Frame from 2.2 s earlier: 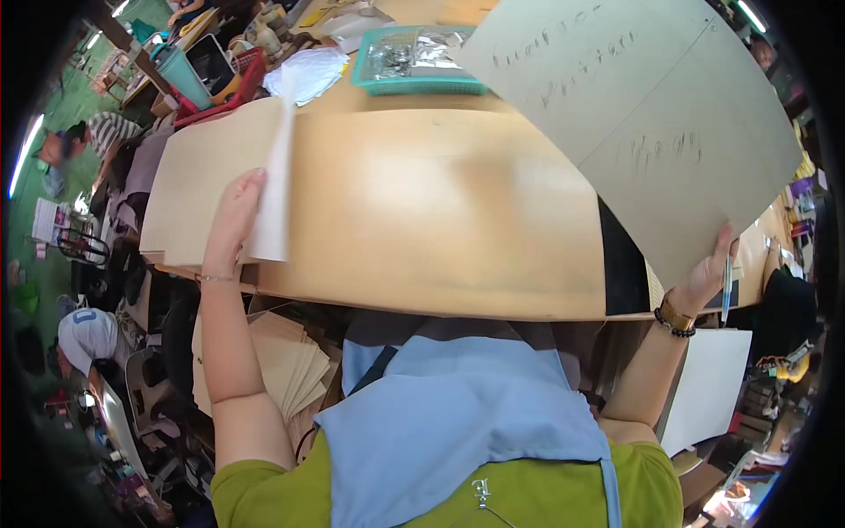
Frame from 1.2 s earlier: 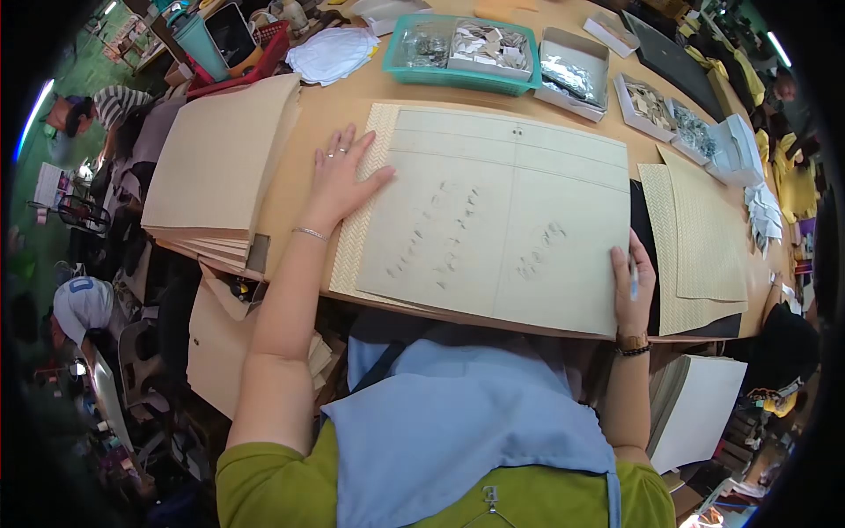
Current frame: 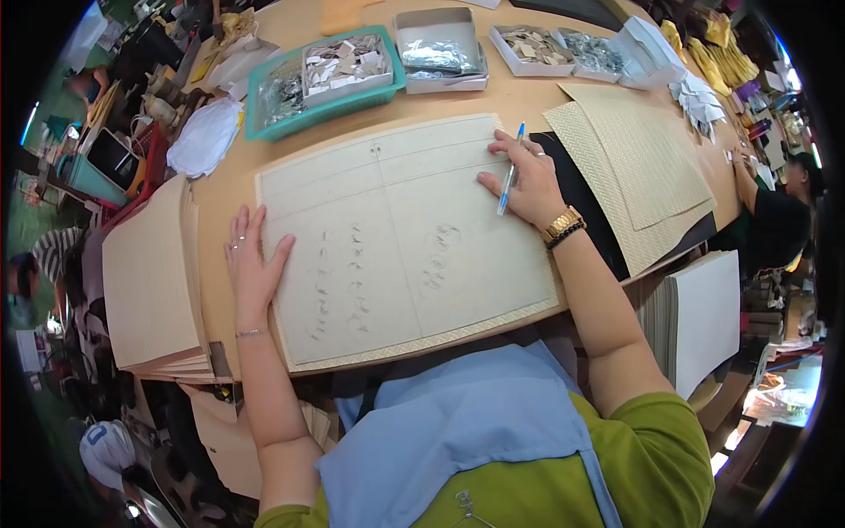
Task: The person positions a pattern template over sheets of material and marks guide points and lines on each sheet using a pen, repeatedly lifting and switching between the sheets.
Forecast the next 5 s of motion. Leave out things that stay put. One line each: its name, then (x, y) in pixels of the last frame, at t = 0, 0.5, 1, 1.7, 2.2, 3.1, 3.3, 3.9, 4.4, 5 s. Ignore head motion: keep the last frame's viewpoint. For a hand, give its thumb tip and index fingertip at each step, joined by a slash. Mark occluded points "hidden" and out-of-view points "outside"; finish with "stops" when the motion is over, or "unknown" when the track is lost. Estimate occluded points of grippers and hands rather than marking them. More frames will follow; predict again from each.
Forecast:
blue ballpoint pen: (510, 169) (511, 170) (512, 170) (340, 357) (341, 355) (551, 310) (579, 296) (585, 212) (405, 113) (391, 115)
left hand: (290, 240)/(261, 208) (290, 239)/(259, 209) (315, 236)/(298, 202) unknown
right hand: (484, 181)/(496, 148) (483, 180)/(491, 151) (482, 178)/(493, 150) (321, 369)/(315, 365) (326, 366)/(321, 366) (527, 319)/(526, 315) (554, 307)/(554, 303) (557, 215)/(544, 209) (378, 138)/(386, 136) (372, 141)/(379, 139)

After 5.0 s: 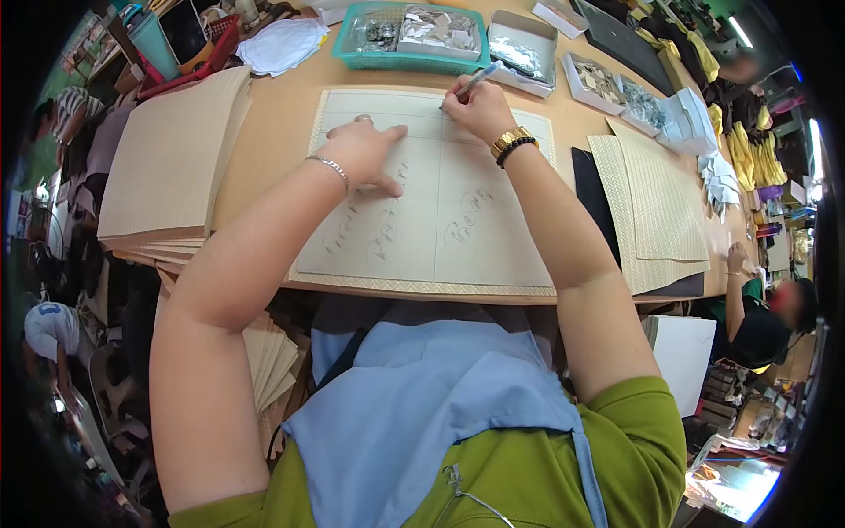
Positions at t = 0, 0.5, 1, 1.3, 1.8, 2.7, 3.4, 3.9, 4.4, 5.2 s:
cardboard pattern template with handwriting: (436, 191) (436, 191) (436, 191) (436, 191) (434, 193) (422, 230) (337, 121) (361, 135) (369, 146) (566, 97)
blue ballpoint pen: (471, 84) (480, 85) (477, 82) (475, 81) (503, 97) (544, 234) (660, 199) (673, 231) (661, 224) (691, 269)
cream woven-texture sheet: (436, 194) (436, 194) (436, 194) (436, 194) (436, 194) (436, 194) (563, 200) (676, 209) (682, 200) (669, 206)
left hand: (395, 197)/(398, 131) (394, 197)/(401, 129) (393, 196)/(401, 128) (394, 197)/(401, 129) (391, 201)/(398, 135) (307, 175)/(288, 156) (214, 186)/(234, 167) (220, 184)/(241, 166) (223, 185)/(247, 165) (227, 151)/(201, 150)
right hand: (448, 99)/(452, 100) (453, 95)/(459, 97) (451, 99)/(457, 101) (450, 96)/(457, 98) (473, 98)/(471, 98) (540, 222)/(539, 209) (665, 183)/(653, 181) (658, 217)/(672, 222) (662, 218)/(664, 213) (683, 220)/(676, 209)

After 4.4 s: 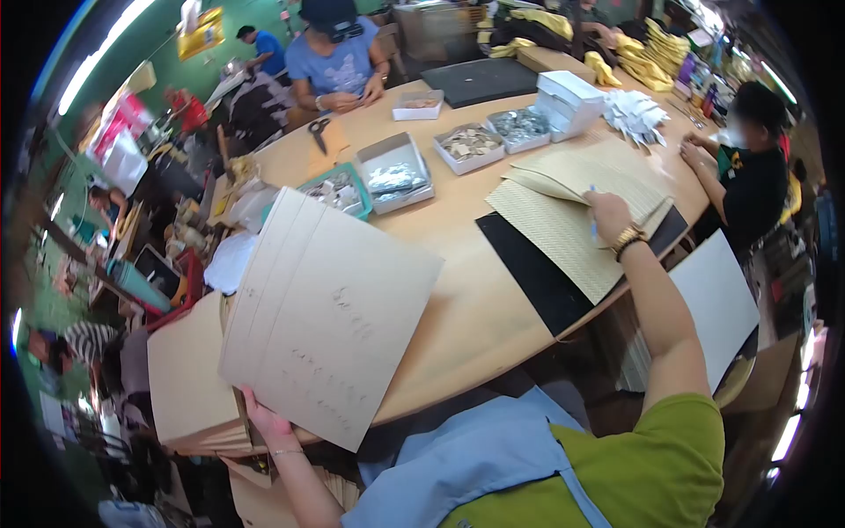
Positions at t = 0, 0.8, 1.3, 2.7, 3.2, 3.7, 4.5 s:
cardboard pattern template with handwriting: (327, 317) (427, 196) (519, 153) (437, 285) (399, 330) (408, 327) (396, 327)
blue ballpoint pen: (593, 214) (606, 248) (654, 230) (584, 255) (487, 267) (478, 251) (477, 251)
cream woven-texture sheet: (594, 178) (584, 193) (578, 202) stops
cream woven-texture sheet: (188, 370) (184, 374) (193, 369) (388, 337) (402, 329) stops
left hand: (240, 385)/(251, 365) (233, 359)/(214, 363) (227, 365)/(218, 373) (301, 323)/(289, 303) (315, 332)/(294, 310) stops
right hand: (589, 209)/(589, 203) (567, 218)/(560, 212) (627, 190)/(615, 180) (538, 246)/(534, 243) (468, 285)/(470, 255) (458, 267)/(462, 238) (460, 266)/(458, 236)

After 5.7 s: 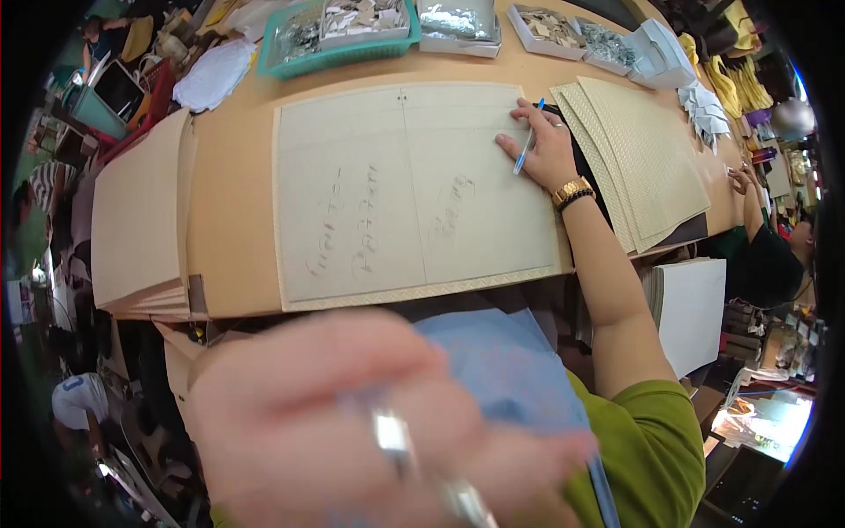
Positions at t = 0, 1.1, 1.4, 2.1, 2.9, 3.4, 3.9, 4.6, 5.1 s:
blue ballpoint pen: (528, 136) (530, 136) (446, 66) (295, 74) (426, 75) (573, 84) (555, 80) (555, 78) (593, 125)
left hand: (529, 424)/(493, 420) (355, 224)/(322, 138) (361, 223)/(322, 135) (359, 222)/(320, 131) (357, 221)/(320, 142) (490, 186)/(482, 107) (509, 189)/(501, 112) (506, 189)/(504, 112) (410, 176)/(405, 96)
right hand: (502, 143)/(521, 105) (503, 137)/(516, 110) (416, 65)/(408, 61) (277, 97)/(285, 93) (391, 81)/(391, 82) (551, 81)/(546, 85) (536, 84)/(535, 85) (532, 84)/(530, 85) (569, 118)/(561, 112)

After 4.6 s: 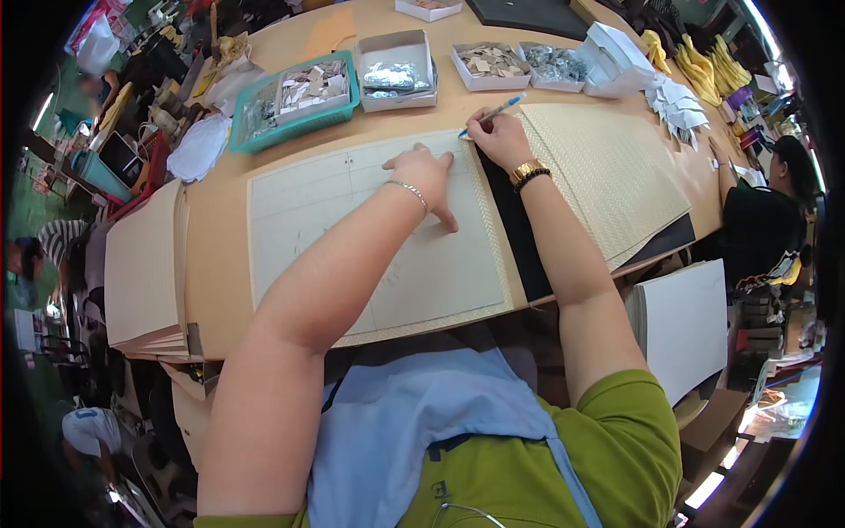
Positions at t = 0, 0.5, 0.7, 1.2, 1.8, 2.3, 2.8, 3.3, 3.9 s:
blue ballpoint pen: (492, 114) (525, 154) (453, 220) (282, 344) (302, 339) (516, 305) (508, 308) (481, 199) (364, 126)
left hand: (448, 233)/(443, 159) (351, 234)/(344, 161) (288, 284)/(281, 211) (290, 299)/(280, 225) (292, 294)/(281, 226) (286, 294)/(296, 215) (284, 293)/(297, 214) (285, 299)/(295, 217) (290, 302)/(295, 218)
right hand: (469, 125)/(470, 126) (499, 153)/(492, 148) (424, 229)/(417, 224) (276, 353)/(266, 351) (292, 350)/(284, 347) (489, 314)/(487, 310) (483, 315)/(482, 309) (451, 211)/(447, 203) (344, 150)/(354, 147)

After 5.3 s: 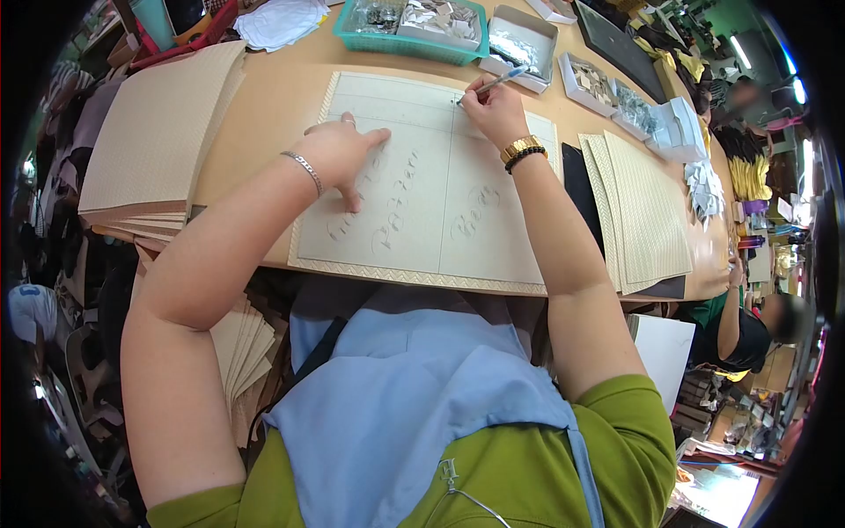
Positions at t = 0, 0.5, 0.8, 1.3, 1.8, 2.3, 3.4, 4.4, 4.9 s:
cardboard pattern template with handwriting: (436, 182) (436, 182) (439, 209) (428, 222) (402, 179) (385, 146) (496, 149) (640, 131) (556, 161)
blue ballpoint pen: (490, 84) (488, 85) (553, 150) (544, 233) (563, 219) (737, 235) (645, 251) (701, 288) (687, 269)
cream woven-texture sheet: (436, 185) (436, 185) (436, 185) (436, 185) (523, 193) (627, 197) (671, 221) (671, 221) hidden
cream woven-texture sheet: (158, 132) (158, 132) (158, 132) (158, 132) (158, 132) (158, 132) (152, 126) (342, 171) (411, 185)
right hand: (466, 95)/(472, 98) (466, 94)/(470, 94) (529, 142)/(525, 135) (531, 229)/(540, 211) (541, 214)/(556, 207) (725, 208)/(734, 206) (626, 212)/(617, 197) (708, 243)/(699, 223) (674, 224)/(660, 213)

